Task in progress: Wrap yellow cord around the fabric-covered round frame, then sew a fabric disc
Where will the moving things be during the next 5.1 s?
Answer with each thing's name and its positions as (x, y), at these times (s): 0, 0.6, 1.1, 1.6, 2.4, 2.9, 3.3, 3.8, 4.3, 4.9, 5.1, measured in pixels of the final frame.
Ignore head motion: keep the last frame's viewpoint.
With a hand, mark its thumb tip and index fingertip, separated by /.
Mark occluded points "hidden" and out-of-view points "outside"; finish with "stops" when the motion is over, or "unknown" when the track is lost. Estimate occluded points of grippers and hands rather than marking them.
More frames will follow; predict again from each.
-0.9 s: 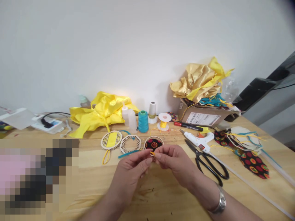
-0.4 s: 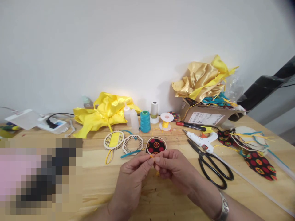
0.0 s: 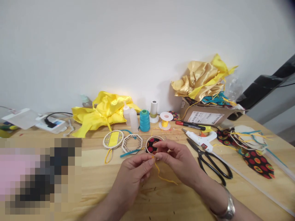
short yellow cord: (158, 169) (158, 176) (153, 160) (136, 174) (129, 183) stops
thin wooden ring: (155, 145) (155, 145) (155, 145) (155, 145) (155, 146) (155, 147) (154, 147) (155, 143) (170, 138) stops
left hand: (155, 159)/(156, 160) (158, 162)/(160, 165) (154, 161)/(157, 164) (143, 148)/(143, 149) (140, 150)/(140, 149) (143, 151)/(144, 154) stops
right hand: (156, 155)/(153, 150) (157, 156)/(158, 162) (158, 157)/(157, 162) (172, 133)/(170, 135) (155, 161)/(157, 133) (153, 159)/(156, 133) (154, 157)/(156, 135) (154, 153)/(160, 131) (165, 144)/(168, 129) (154, 159)/(154, 137) (155, 159)/(154, 137)

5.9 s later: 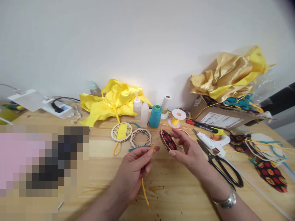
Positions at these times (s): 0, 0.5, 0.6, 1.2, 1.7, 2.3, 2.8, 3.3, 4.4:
short yellow cord: (142, 180) (143, 183) (143, 182) (144, 181) (144, 181) (144, 182) (141, 187) (139, 194) (143, 189)
round frame with black patterned fabric: (168, 141) (164, 146) (164, 145) (164, 145) (165, 144) (168, 141) (175, 137) (175, 139) (168, 144)
left hand: (155, 150)/(155, 152) (156, 153)/(158, 155) (157, 153)/(158, 155) (157, 153)/(159, 156) (157, 152)/(159, 154) (157, 152)/(159, 153) (159, 156)/(158, 161) (162, 161)/(161, 166) (162, 159)/(163, 164)
right hand: (169, 150)/(172, 128) (163, 156)/(169, 131) (163, 156)/(168, 131) (163, 156)/(169, 131) (163, 155)/(169, 131) (166, 150)/(172, 130) (173, 145)/(177, 128) (171, 147)/(173, 128) (238, 151)/(221, 137)

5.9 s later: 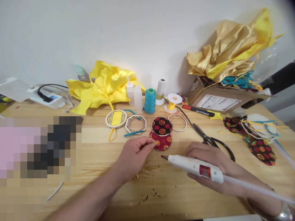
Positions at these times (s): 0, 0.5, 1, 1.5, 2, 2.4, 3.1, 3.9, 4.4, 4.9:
short yellow cord: (137, 176) (138, 174) (155, 143) (158, 145) stops
white hot glue gun: (196, 167) (191, 168) (191, 167) (195, 171) (194, 170) (192, 169) (189, 170) (190, 169) (189, 168) (192, 168)
right hand: (192, 173)/(193, 172) (188, 169)/(186, 167) (188, 168)/(189, 167) (191, 172)/(191, 171) (190, 169)/(191, 171) (189, 169)/(187, 168) (182, 171)/(188, 168) (182, 170)/(191, 168) (181, 169)/(191, 167) (183, 168)/(195, 168)

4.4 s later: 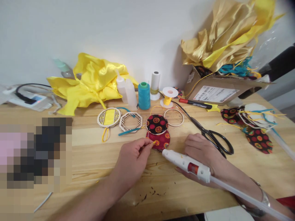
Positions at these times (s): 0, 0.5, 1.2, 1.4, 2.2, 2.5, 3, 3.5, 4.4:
short yellow cord: (154, 142) (155, 143) (158, 152) (158, 151) (156, 149) (156, 148) (154, 149) (132, 186) (124, 201)
red patterned fabric disc: (159, 140) (159, 140) (159, 140) (159, 140) (159, 140) (159, 140) (159, 140) (159, 140) (154, 149)
white hot glue gun: (187, 164) (190, 164) (190, 164) (189, 165) (210, 123) (210, 120) stops
left hand: (153, 144)/(157, 145) (153, 144)/(158, 144) (154, 155)/(158, 162) (153, 153)/(157, 161) (155, 149)/(156, 156) (153, 150)/(155, 157) (152, 149)/(155, 157) (150, 145)/(151, 155) (143, 155)/(143, 171)
right hand: (179, 165)/(190, 162) (182, 165)/(194, 164) (181, 165)/(192, 163) (182, 167)/(192, 164) (215, 123)/(211, 122) (222, 117)/(210, 116) (190, 138)/(185, 143) (180, 142)/(173, 141) (174, 149)/(165, 148)

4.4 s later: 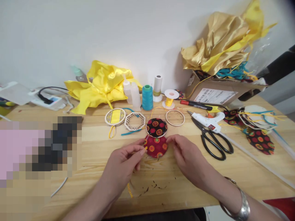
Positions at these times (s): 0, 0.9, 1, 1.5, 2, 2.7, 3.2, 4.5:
short yellow cord: (129, 188) (125, 208) (125, 209) (149, 165) (147, 164) (144, 161) (144, 160) (147, 159)
left hand: (146, 149)/(146, 163) (149, 165)/(150, 179) (151, 168)/(151, 183) (147, 169)/(153, 165) (142, 168)/(148, 168) (138, 165)/(144, 167) (138, 165)/(144, 166) (141, 161)/(143, 163)
right hand: (175, 146)/(166, 145) (151, 165)/(145, 164) (151, 165)/(148, 168) (153, 161)/(152, 168) (152, 159)/(150, 164) (150, 161)/(151, 163) (152, 159)/(151, 164) (153, 157)/(152, 163)

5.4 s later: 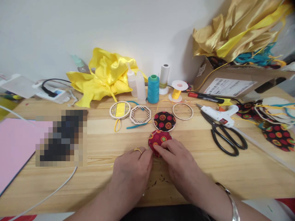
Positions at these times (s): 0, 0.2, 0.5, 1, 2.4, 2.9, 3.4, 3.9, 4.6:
left hand: (149, 153)/(151, 155) (149, 154)/(150, 155) (148, 154)/(151, 154) (147, 155)/(150, 155) (147, 153)/(152, 140) (153, 162)/(161, 146) (151, 157)/(159, 147) (148, 154)/(159, 146) (161, 149)/(154, 121)
right hand: (168, 155)/(153, 147) (170, 159)/(153, 148) (169, 159)/(153, 147) (164, 161)/(153, 147) (171, 161)/(157, 144) (179, 163)/(163, 150) (170, 159)/(163, 149) (184, 154)/(171, 141) (171, 128)/(167, 123)

